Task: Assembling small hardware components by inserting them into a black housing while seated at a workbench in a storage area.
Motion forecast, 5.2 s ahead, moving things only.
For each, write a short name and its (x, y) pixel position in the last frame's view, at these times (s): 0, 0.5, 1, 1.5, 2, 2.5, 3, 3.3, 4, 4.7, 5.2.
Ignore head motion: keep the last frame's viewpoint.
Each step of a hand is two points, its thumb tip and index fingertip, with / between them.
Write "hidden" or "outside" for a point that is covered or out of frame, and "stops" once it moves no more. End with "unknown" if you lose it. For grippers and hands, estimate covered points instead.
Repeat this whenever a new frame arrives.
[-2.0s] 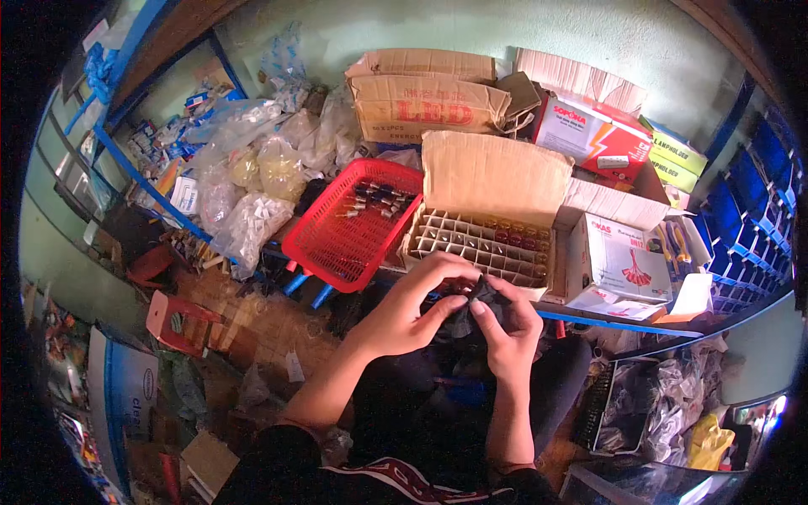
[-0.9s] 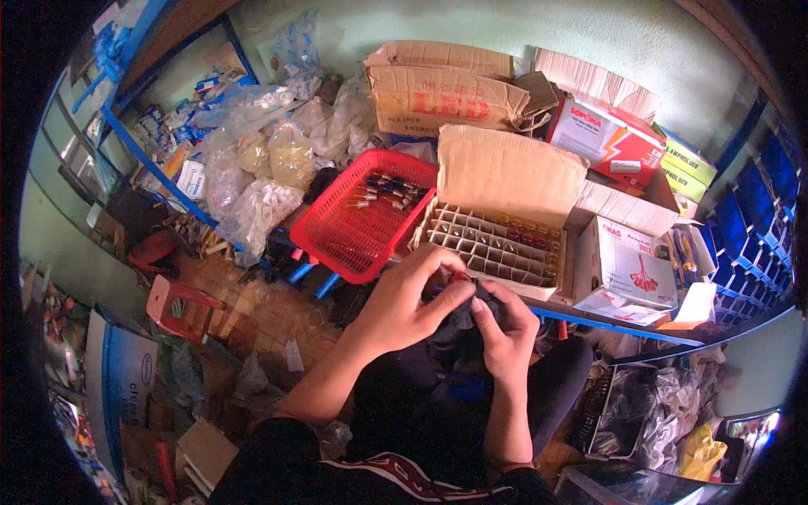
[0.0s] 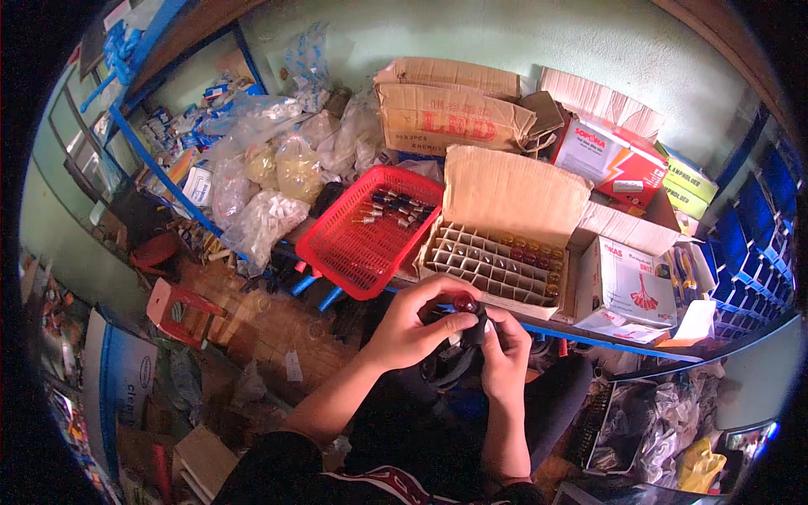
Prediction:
black cloth: (454, 351) (469, 350) (478, 340) (467, 346) (468, 351) (467, 353) (466, 349) (474, 349) (485, 347) (483, 345) (494, 335)
small red bulb: (465, 306) (450, 285) (473, 313) (473, 312) (481, 314) (479, 314) (445, 278) (382, 220) (387, 209) hidden hidden
small amber bulb: hidden hidden hidden hidden hidden hidden hidden hidden hidden (504, 235) (490, 295)
left hand: (469, 320)/(472, 294) (439, 277)/(452, 256) (470, 325)/(463, 304) (463, 317)/(466, 309) (471, 316)/(471, 309) (470, 319)/(462, 316) (430, 262)/(425, 274) (373, 213)/(373, 212) (382, 209)/(383, 202) (498, 245)/(503, 231) (486, 294)/(483, 284)
right hand: (474, 322)/(472, 310) (495, 315)/(485, 311) (504, 312)/(498, 294) (484, 317)/(484, 309) (496, 312)/(488, 311) (492, 311)/(483, 314) (493, 309)/(482, 311) (502, 306)/(491, 306) (514, 304)/(503, 303) (517, 304)/(504, 307) (532, 300)/(519, 306)

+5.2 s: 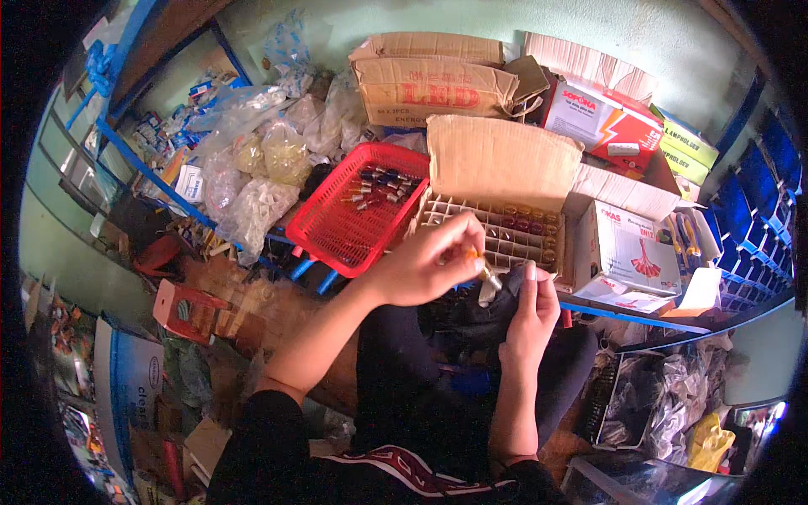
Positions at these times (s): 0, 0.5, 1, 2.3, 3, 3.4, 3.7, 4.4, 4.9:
black cloth: (490, 308) (471, 312) (471, 315) (462, 323) (448, 309) (443, 300) (438, 301) (427, 296) (434, 290)
small amber bulb: (481, 266) (468, 259) (478, 264) (483, 266) (450, 258) (471, 284) (499, 288) (447, 308) (457, 292)
left hand: (477, 266)/(473, 255) (486, 269)/(476, 262) (479, 274)/(491, 251) (474, 293)/(480, 263) (456, 274)/(454, 260) (464, 295)/(459, 270) (456, 288)/(453, 270) (394, 251)/(418, 266) (444, 295)/(454, 274)
right hand: (526, 270)/(514, 277) (492, 277)/(492, 270) (486, 282)/(492, 271) (483, 283)/(482, 274) (463, 291)/(467, 263) (469, 300)/(484, 263) (488, 295)/(497, 269) (446, 306)/(458, 295) (463, 302)/(463, 287)

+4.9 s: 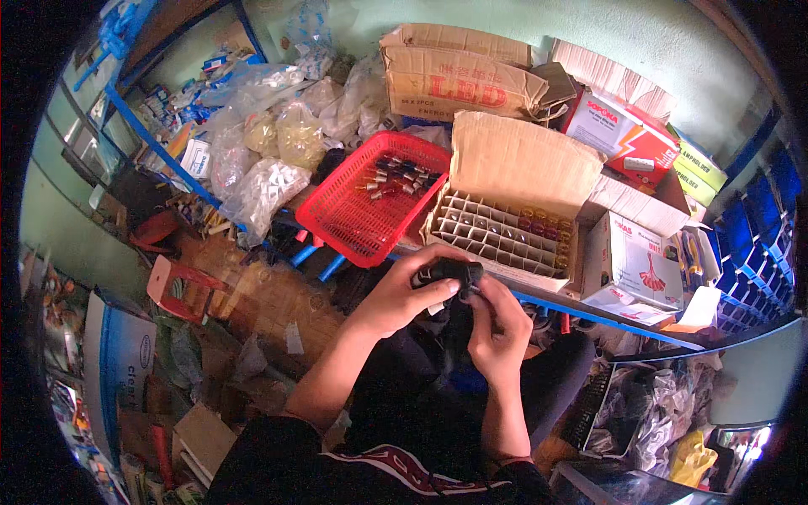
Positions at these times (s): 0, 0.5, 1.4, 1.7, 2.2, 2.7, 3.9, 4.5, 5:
black cloth: (448, 285) (453, 288) (447, 285) (455, 293) (454, 307) (483, 296) (553, 304) (562, 305) (553, 291)
small amber bulb: (470, 289) (480, 296) (478, 290) (479, 287) (480, 280) (479, 272) hidden hidden hidden
left hand: (459, 291)/(468, 270) (462, 295)/(468, 271) (460, 290)/(460, 269) (467, 296)/(466, 276) (467, 284)/(469, 269) (469, 258)/(474, 263) (412, 190)/(425, 177) (514, 229)/(527, 216) (524, 227)/(529, 212)
right hand: (475, 299)/(476, 284) (482, 296)/(484, 286) (477, 290)/(477, 284) (486, 287)/(484, 299) (498, 288)/(494, 285) (453, 298)/(465, 264) (589, 296)/(591, 276) (616, 295)/(595, 271) (569, 293)/(585, 277)

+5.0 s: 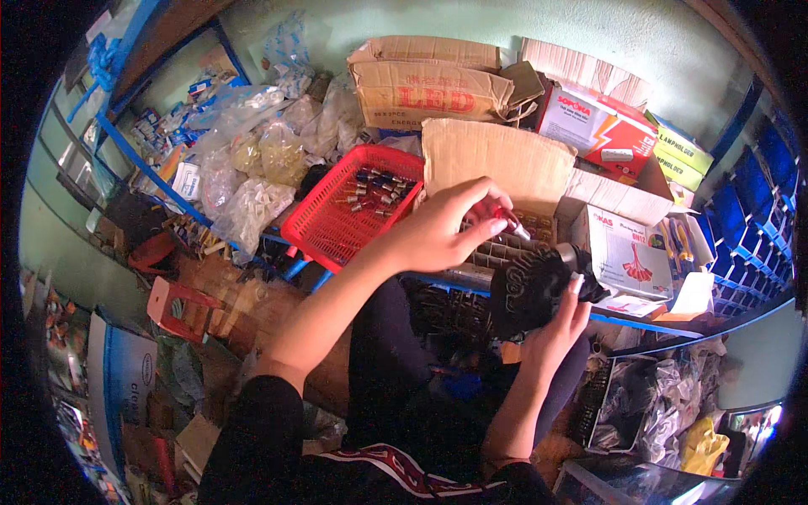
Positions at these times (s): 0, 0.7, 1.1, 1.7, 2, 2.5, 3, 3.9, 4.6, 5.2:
black cloth: (535, 290) (479, 299) (479, 303) (475, 304) (470, 304) (476, 303) (471, 299) (474, 310) (473, 307) (483, 311)
small red bulb: (509, 221) (483, 247) (467, 264) (462, 266) (450, 257) (457, 257) (444, 273) (459, 279) (405, 235) (351, 207)
left hand: (497, 228)/(502, 213) (475, 254)/(452, 262) (470, 273)/(468, 258) (468, 277)/(470, 258) (462, 262)/(450, 261) (467, 273)/(470, 243) (449, 282)/(457, 258) (460, 288)/(457, 272) (403, 230)/(400, 226) (344, 209)/(343, 201)
right hand: (552, 291)/(568, 274) (480, 288)/(497, 267) (488, 282)/(495, 266) (484, 280)/(491, 268) (476, 283)/(486, 270) (503, 290)/(491, 281) (488, 288)/(482, 260) (480, 282)/(477, 273) (488, 281)/(484, 273) (506, 282)/(501, 272)

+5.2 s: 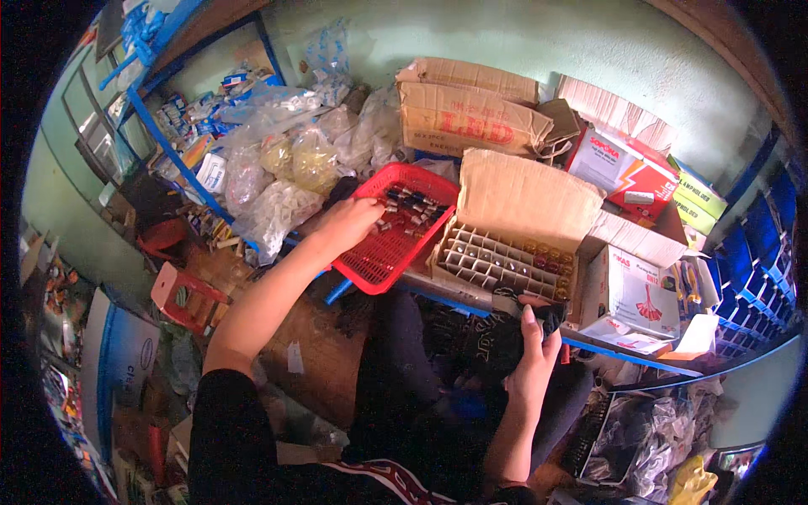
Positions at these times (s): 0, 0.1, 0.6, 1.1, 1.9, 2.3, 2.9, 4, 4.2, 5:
black cloth: (502, 338) (508, 336) (551, 338) (545, 332) (510, 330) (507, 340) (507, 338) (504, 339) stops
left hand: (371, 224)/(371, 216) (373, 222)/(374, 214) (517, 249)/(525, 234) (521, 246)/(524, 234) (516, 300)/(496, 294) (510, 309)/(518, 290) (513, 310)/(505, 293) (495, 322)/(516, 292) (497, 311)/(490, 303) (493, 308)/(481, 305)
right hand: (527, 313)/(523, 302) (536, 310)/(532, 301) (600, 328)/(585, 307) (602, 321)/(567, 296) (521, 308)/(520, 295) (529, 308)/(524, 298) (527, 310)/(522, 299) (527, 312)/(521, 297) (513, 313)/(512, 300) (513, 313)/(510, 302)

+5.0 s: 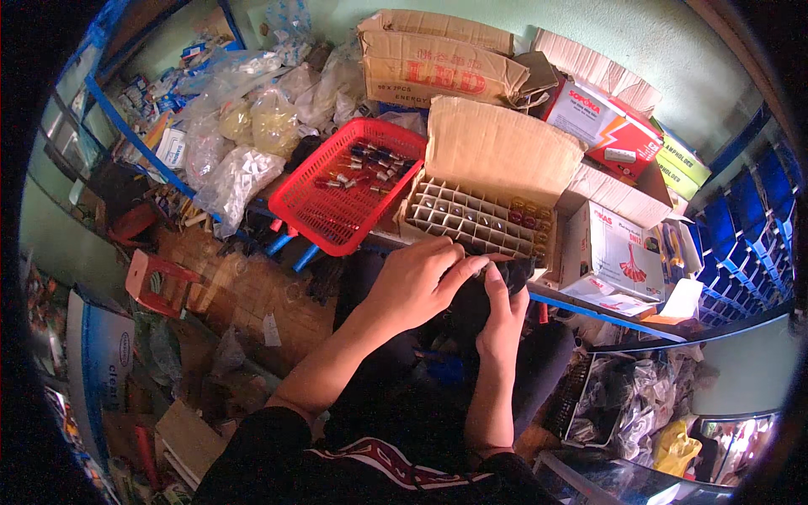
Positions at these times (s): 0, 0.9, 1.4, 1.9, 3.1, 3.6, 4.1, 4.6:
black cloth: (477, 300) (497, 295) (502, 297) (523, 300) (475, 298) (470, 302) (473, 304) (476, 294)
small red bulb: hidden hidden hidden hidden hidden (462, 263) (465, 261) (450, 248)
left hand: (467, 267)/(454, 264) (313, 183)/(312, 179) (309, 193)/(312, 184) (464, 207)/(462, 192) (477, 269)/(461, 258) (476, 277)/(459, 260) (477, 276)/(468, 258) (461, 259)/(464, 227)
right hand: (489, 272)/(485, 260) (527, 268)/(524, 257) (534, 271)/(527, 260) (564, 288)/(551, 267) (494, 268)/(490, 256) (490, 268)/(482, 258) (496, 269)/(486, 258) (517, 268)/(499, 256)

